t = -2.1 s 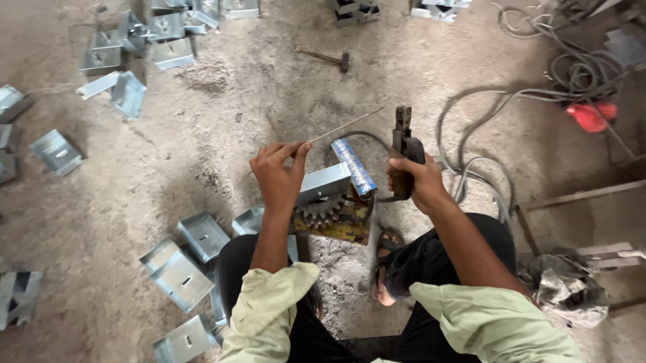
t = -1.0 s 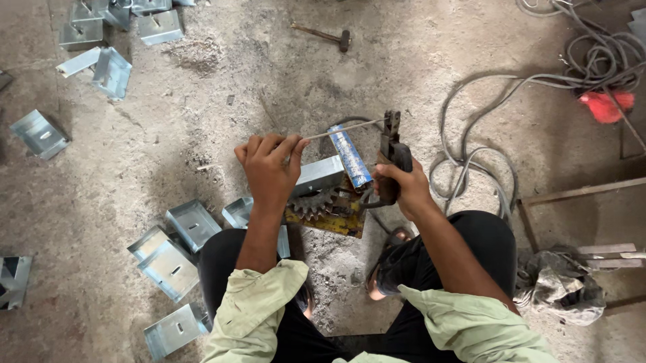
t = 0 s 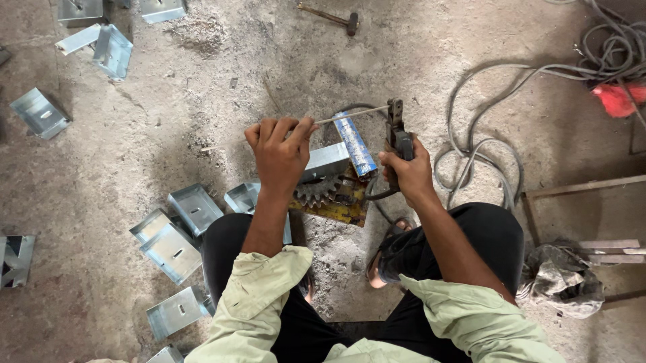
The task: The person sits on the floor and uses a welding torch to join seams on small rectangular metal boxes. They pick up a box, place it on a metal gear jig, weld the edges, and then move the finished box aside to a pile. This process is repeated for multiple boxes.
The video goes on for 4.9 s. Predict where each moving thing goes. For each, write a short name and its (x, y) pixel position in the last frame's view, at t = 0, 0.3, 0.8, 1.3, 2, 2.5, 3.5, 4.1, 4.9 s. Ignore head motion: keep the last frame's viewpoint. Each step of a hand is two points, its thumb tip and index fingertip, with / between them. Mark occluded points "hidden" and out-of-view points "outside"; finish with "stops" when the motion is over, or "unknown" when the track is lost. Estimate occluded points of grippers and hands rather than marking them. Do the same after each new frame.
black welding electrode holder: (399, 142) (402, 142) (400, 151) (484, 177) (397, 228) (391, 227) (391, 225) (502, 195) (460, 216)
thin welding rod: (297, 127) (300, 125) (306, 114) (329, 150) (357, 196) (354, 196) hidden hidden (405, 149)
left hand: (313, 126)/(310, 120) (310, 126)/(309, 120) (308, 115)/(295, 113) (299, 100)/(286, 75) (271, 103)/(258, 81) (270, 107)/(260, 82) (274, 110)/(268, 81) (277, 113)/(271, 86) (285, 117)/(283, 92)
right hand: (381, 154)/(392, 148) (384, 153)/(395, 147) (381, 164)/(393, 150) (451, 188)/(500, 166) (390, 248)/(402, 204) (386, 248)/(395, 203) (386, 243)/(393, 205) (462, 214)/(523, 191) (429, 237)/(479, 205)

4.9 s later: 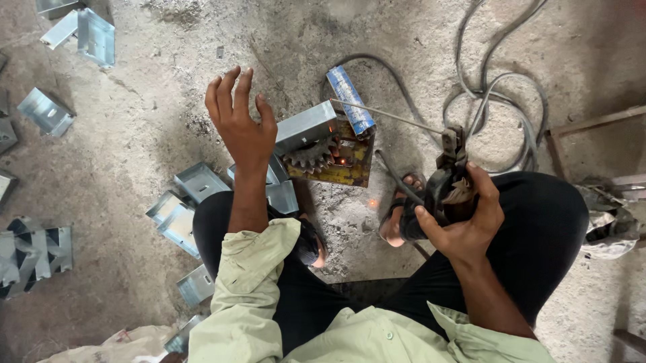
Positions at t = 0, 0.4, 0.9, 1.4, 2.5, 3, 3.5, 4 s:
black welding electrode holder: (452, 182) (457, 183) (449, 184) (453, 186) (447, 184) (467, 170) (456, 186) (435, 190)
thin welding rod: (387, 115) (391, 113) (389, 121) (399, 125) (384, 122) (399, 115) (388, 120) (377, 125)
right hand: (422, 207)/(471, 167) (424, 206)/(481, 169) (420, 208)/(469, 168) (423, 211)/(470, 172) (419, 209)/(469, 169) (438, 193)/(490, 155) (425, 209)/(481, 173) (409, 213)/(453, 175)

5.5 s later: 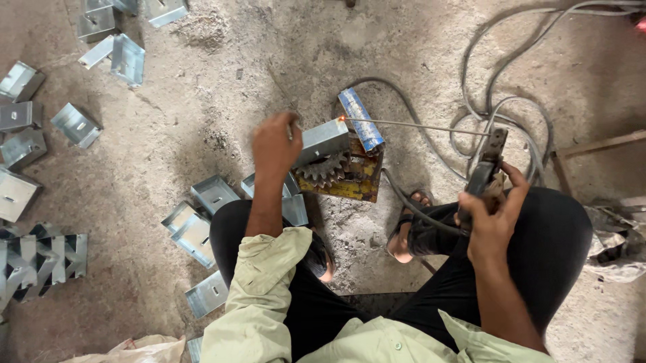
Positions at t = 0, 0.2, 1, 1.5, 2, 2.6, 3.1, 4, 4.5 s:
black welding electrode holder: (485, 173) (441, 205) (445, 202) (438, 201) (442, 195) (470, 193) (470, 191) (433, 206) (435, 206)
thin welding rod: (414, 125) (396, 136) (390, 137) (387, 138) (395, 140) (411, 120) (412, 120) (376, 142) (376, 143)
rectangular galvanized metal box: (318, 142) (322, 141) (320, 139) (320, 139) (320, 139) (320, 139) (314, 114) (303, 128) (300, 129)
left hand: (294, 123)/(296, 116) (303, 146)/(300, 131) (297, 124)/(284, 101) (295, 123)/(282, 104) (296, 122)/(286, 104) (281, 115)/(271, 96) (312, 131)/(297, 119) (305, 127)/(310, 139) (293, 104)/(299, 120)
right hand: (462, 196)/(504, 163) (424, 225)/(461, 191) (421, 225)/(463, 189) (418, 224)/(457, 187) (421, 220)/(458, 185) (439, 214)/(495, 181) (437, 213)/(493, 178) (411, 223)/(446, 182) (412, 224)/(446, 183)

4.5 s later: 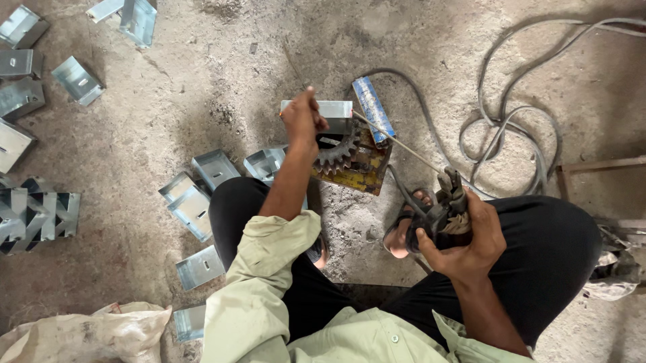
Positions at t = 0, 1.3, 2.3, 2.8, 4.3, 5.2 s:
black welding electrode holder: (450, 212) (446, 208) (458, 204) (467, 202) (431, 202) (432, 201)
thin welding rod: (397, 141) (394, 146) (407, 139) (412, 130) (388, 133) (390, 136)
left hand: (310, 92)/(314, 109) (251, 90)/(260, 103) (291, 102)/(295, 115) (300, 109)/(311, 115) (279, 98)/(278, 85) (283, 99)/(283, 86)
right hand: (423, 227)/(465, 190) (420, 226)/(458, 189) (429, 222)/(475, 188) (434, 217)/(481, 184) (410, 217)/(449, 181) (407, 219)/(448, 181)

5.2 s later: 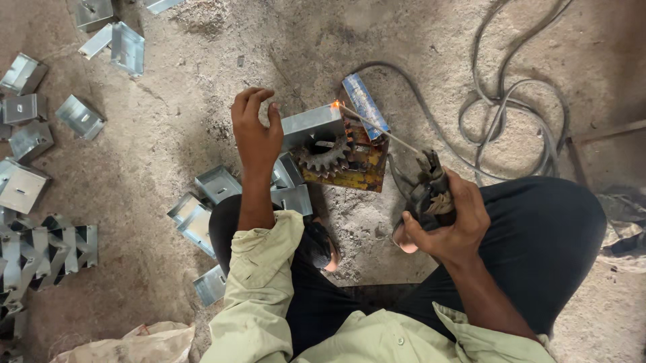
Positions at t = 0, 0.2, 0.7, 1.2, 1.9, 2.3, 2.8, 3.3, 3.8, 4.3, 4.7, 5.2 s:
black welding electrode holder: (432, 193) (431, 193) (435, 189) (451, 184) (443, 193) (435, 191) (431, 194) (430, 194) (435, 192) (429, 192) (429, 188) (444, 182)
thin welding rod: (382, 131) (381, 132) (392, 135) (398, 119) (393, 126) (379, 127) (378, 133) (376, 134) (379, 129) (376, 132) (376, 134) (391, 122)
rectangular galvanized metal box: (311, 126) (311, 126) (311, 126) (313, 122) (297, 109) (300, 112) (304, 119) (302, 116) stops
left hand: (273, 106)/(271, 93) (274, 106)/(272, 94) (274, 105)/(271, 90) (320, 123)/(296, 86) (298, 112)/(300, 116) (303, 110)/(306, 112) (308, 121)/(296, 121) (308, 131)/(303, 118) (305, 130)/(292, 114) stops
right hand: (409, 213)/(446, 171) (408, 213)/(446, 171) (410, 212)/(447, 171) (423, 204)/(469, 166) (419, 209)/(456, 172) (412, 212)/(447, 173) (410, 213)/(444, 172) (408, 214)/(442, 172) (410, 210)/(446, 173) (409, 211)/(442, 172) (407, 209)/(435, 171) (416, 202)/(461, 160)

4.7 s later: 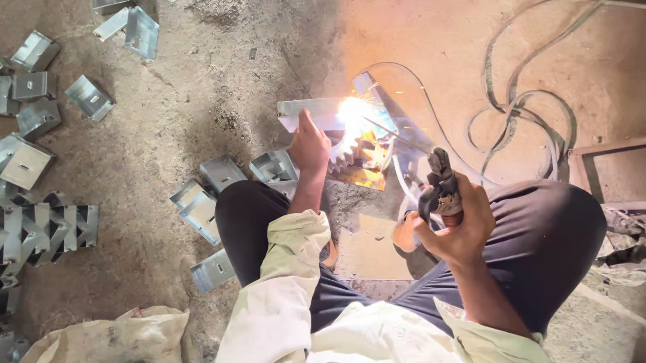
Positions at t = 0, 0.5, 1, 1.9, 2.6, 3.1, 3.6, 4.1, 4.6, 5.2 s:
black welding electrode holder: (441, 190) (456, 186) (458, 188) (475, 183) (480, 175) (492, 184) (519, 193) (476, 204) (454, 205) (459, 201)
thin welding rod: (392, 133) (407, 122) (409, 121) (403, 132) (406, 119) (422, 123) (461, 107) (427, 126) (409, 135) (426, 141)
rectangular galvanized metal box: (312, 113) (311, 110) (308, 106) hidden (30, 165) stops
rectangular galvanized metal box: hidden hidden hidden hidden hidden (255, 188) (314, 101) (326, 123) (333, 122) hidden
left hand: (318, 128)/(305, 110) (317, 125)/(302, 108) (315, 106)/(314, 97) (157, 167)/(143, 174) (292, 222)/(285, 222) (238, 179)/(239, 177) (294, 98)/(283, 96) (316, 131)/(318, 105) (319, 120)/(321, 85) (281, 76)/(269, 51)
right hand: (417, 210)/(448, 174) (426, 203)/(474, 164) (427, 205)/(476, 174) (445, 203)/(478, 169) (455, 193)/(485, 167) (468, 201)/(495, 174) (489, 199)/(522, 180) (439, 218)/(502, 186) (427, 220)/(477, 185) (429, 216)/(478, 185)

